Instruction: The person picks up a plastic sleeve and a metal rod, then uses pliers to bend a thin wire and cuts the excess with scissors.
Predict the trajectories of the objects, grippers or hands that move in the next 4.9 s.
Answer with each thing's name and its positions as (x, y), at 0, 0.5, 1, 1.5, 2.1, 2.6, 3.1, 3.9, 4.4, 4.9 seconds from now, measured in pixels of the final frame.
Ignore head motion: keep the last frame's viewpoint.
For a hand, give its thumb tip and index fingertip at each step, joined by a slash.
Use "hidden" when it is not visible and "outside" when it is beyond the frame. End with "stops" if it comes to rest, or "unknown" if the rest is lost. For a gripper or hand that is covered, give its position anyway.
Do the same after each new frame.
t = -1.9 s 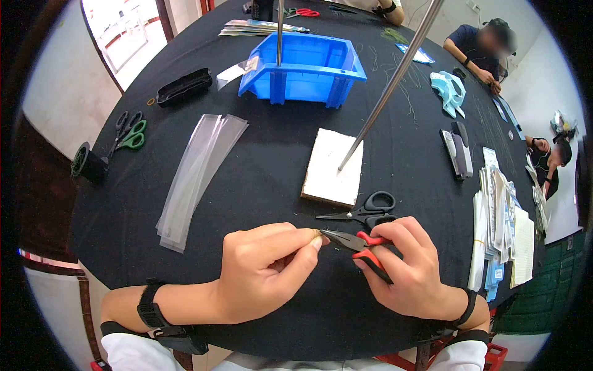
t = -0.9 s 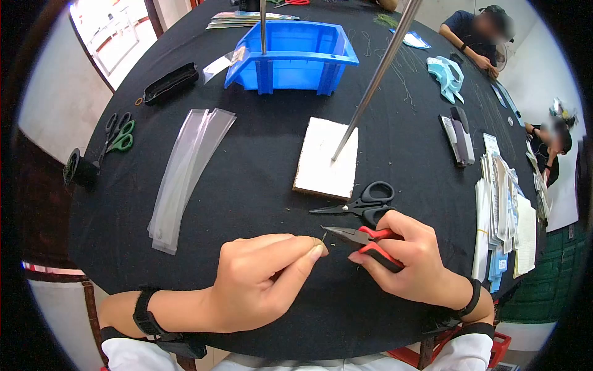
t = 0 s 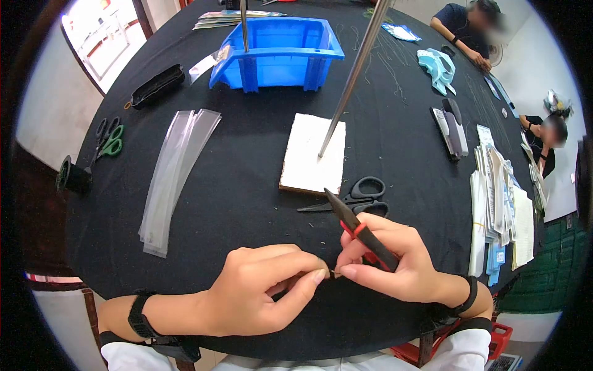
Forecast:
red and black needle-nose pliers: (359, 230) (345, 228) (351, 234) (343, 248) (347, 243) (342, 264) (340, 263) (345, 264) (345, 268) (340, 265)
small metal hook with thin green line: (333, 273) (334, 275) (291, 217) (298, 229) (300, 230) (301, 229) (309, 244) (315, 250) stops
left hand: (320, 275)/(325, 273) (323, 280)/(326, 274) (281, 220)/(287, 220) (289, 236)/(293, 229) (288, 229)/(290, 230) (286, 226)/(290, 228) (298, 252)/(299, 248) (300, 259)/(301, 252) (304, 264)/(303, 259) (299, 261)/(301, 257)
right hand: (347, 274)/(345, 267) (344, 274)/(343, 273) (348, 265)/(340, 239) (344, 277)/(338, 255) (355, 270)/(334, 255) (354, 296)/(330, 283) (346, 293)/(336, 284) (347, 288)/(338, 286) (345, 288)/(350, 289) (337, 292)/(329, 283)

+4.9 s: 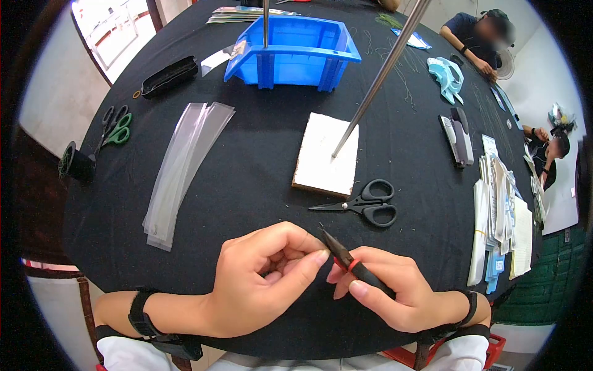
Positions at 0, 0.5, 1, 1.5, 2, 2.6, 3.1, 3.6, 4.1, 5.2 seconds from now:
red and black needle-nose pliers: (352, 264) (357, 268) (363, 265) (361, 271) (364, 276) (371, 265) (359, 258) (357, 255) (353, 253) (357, 270)
small metal hook with thin green line: (330, 252) (334, 255) (334, 254) (336, 257) (339, 262) (334, 257) (332, 248) (334, 245) (328, 240) (344, 266)
left hand: (313, 259)/(315, 255) (317, 264)/(317, 259) (320, 266)/(328, 237) (325, 266)/(335, 242) (329, 278)/(332, 251) (331, 269)/(338, 239) (313, 256)/(315, 243) (319, 252)/(325, 239) (317, 245)/(318, 236) (336, 273)/(347, 250)
right hand: (349, 291)/(340, 282) (354, 288)/(356, 285) (370, 279)/(379, 305) (369, 291)/(355, 310) (367, 300)/(348, 298) (377, 289)/(348, 291) (364, 282)/(345, 280) (354, 283)/(351, 272) (345, 279)/(338, 261) (362, 296)/(337, 296)

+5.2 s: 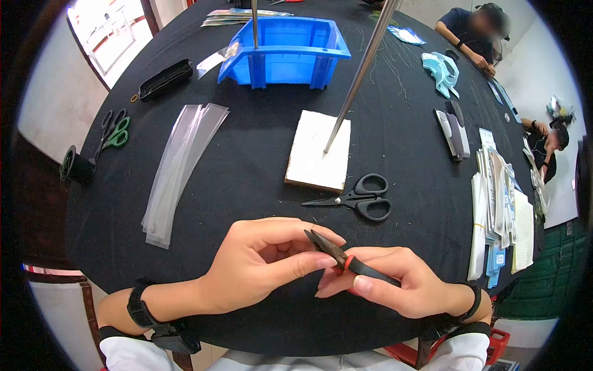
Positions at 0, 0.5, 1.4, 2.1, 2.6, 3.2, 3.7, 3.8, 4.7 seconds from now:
red and black needle-nose pliers: (348, 262) (352, 265) (370, 296) (355, 282) (370, 228) (353, 236) (351, 239) (353, 237) (372, 241)
small metal hook with thin green line: (335, 259) (338, 265) (329, 299) (318, 235) (289, 206) (325, 255) (329, 264) (329, 264) (338, 262)
left hand: (326, 265)/(338, 243) (322, 272)/(330, 248) (309, 301)/(349, 275) (302, 252)/(319, 220) (282, 212)/(291, 173) (314, 253)/(330, 220) (321, 256)/(323, 237) (320, 257)/(323, 238) (329, 265)/(330, 262)
right hand: (353, 289)/(329, 290) (364, 286)/(338, 297) (392, 316)/(374, 317) (368, 309)/(357, 292) (361, 268)/(348, 259) (338, 278)/(334, 253) (340, 277)/(337, 263) (341, 275)/(339, 261) (351, 265)/(354, 246)

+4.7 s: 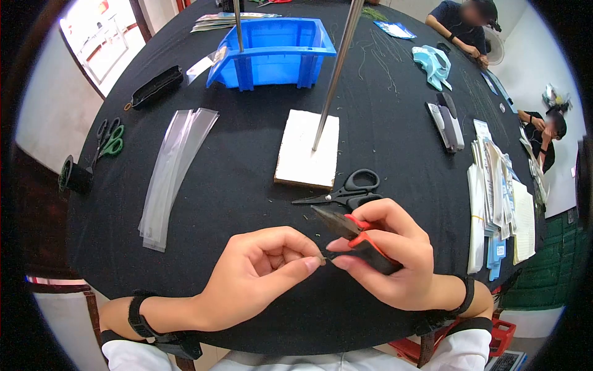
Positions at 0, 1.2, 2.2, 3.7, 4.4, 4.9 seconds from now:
red and black needle-nose pliers: (360, 237) (341, 233) (342, 249) (344, 234) (350, 239) (350, 240)
small metal hook with thin green line: (326, 259) (328, 266) (329, 270) (294, 221) (300, 225) (300, 227)
left hand: (317, 262)/(318, 259) (316, 270)/(318, 263) (321, 268)/(325, 266) (281, 224)/(291, 226) (291, 231)/(299, 244) (293, 234)/(297, 248)
right hand: (340, 261)/(343, 243) (339, 276)/(336, 272) (339, 273)/(341, 260) (343, 258)/(350, 241) (338, 257)/(363, 252) (337, 259)/(365, 254)

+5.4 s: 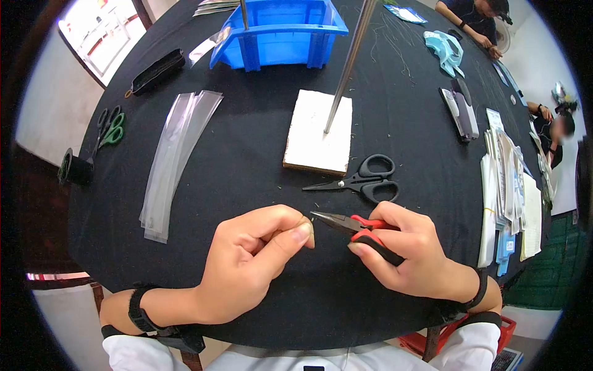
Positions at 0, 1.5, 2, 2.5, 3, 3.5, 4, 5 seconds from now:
red and black needle-nose pliers: (362, 229) (363, 228) (358, 240) (357, 246) (361, 251) (357, 249) (360, 244) (357, 238)
small metal hook with thin green line: (311, 220) (311, 208) (314, 208) (318, 214) (319, 212) (320, 214) (319, 214) (314, 225)
left hand: (304, 231)/(310, 243) (299, 216)/(302, 212) (298, 226)/(296, 215) (297, 231)/(299, 217) (304, 231)/(300, 214) (306, 234)/(310, 200) (300, 221)/(302, 202) (305, 223)/(310, 228)
right hand: (351, 253)/(372, 247) (363, 251)/(362, 238) (353, 267)/(353, 251) (349, 277)/(350, 259) (351, 278)/(354, 267) (354, 276)/(352, 273) (359, 273)/(358, 273) (350, 267)/(356, 248)

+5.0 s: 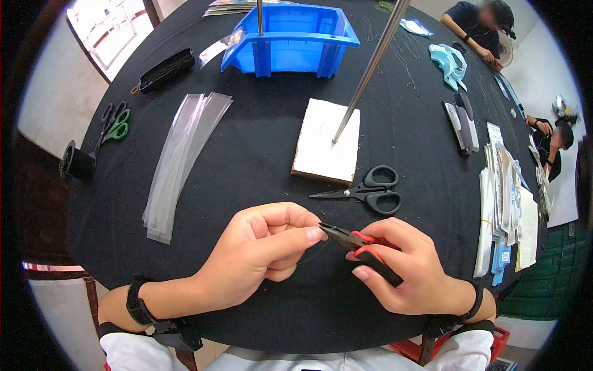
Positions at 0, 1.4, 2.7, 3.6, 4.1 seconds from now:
red and black needle-nose pliers: (362, 246) (363, 242) (357, 263) (353, 274) (368, 225)
small metal hook with thin green line: (323, 232) (317, 215) (337, 273) (337, 270) (315, 214)
left hand: (315, 230)/(319, 234) (305, 224)/(306, 217) (338, 267)/(339, 268) (335, 269)/(339, 270) (302, 216)/(308, 219)
right hand: (354, 272)/(361, 254) (356, 274)/(359, 253) (356, 272)/(362, 262) (351, 279)/(357, 270) (370, 250)/(371, 226)

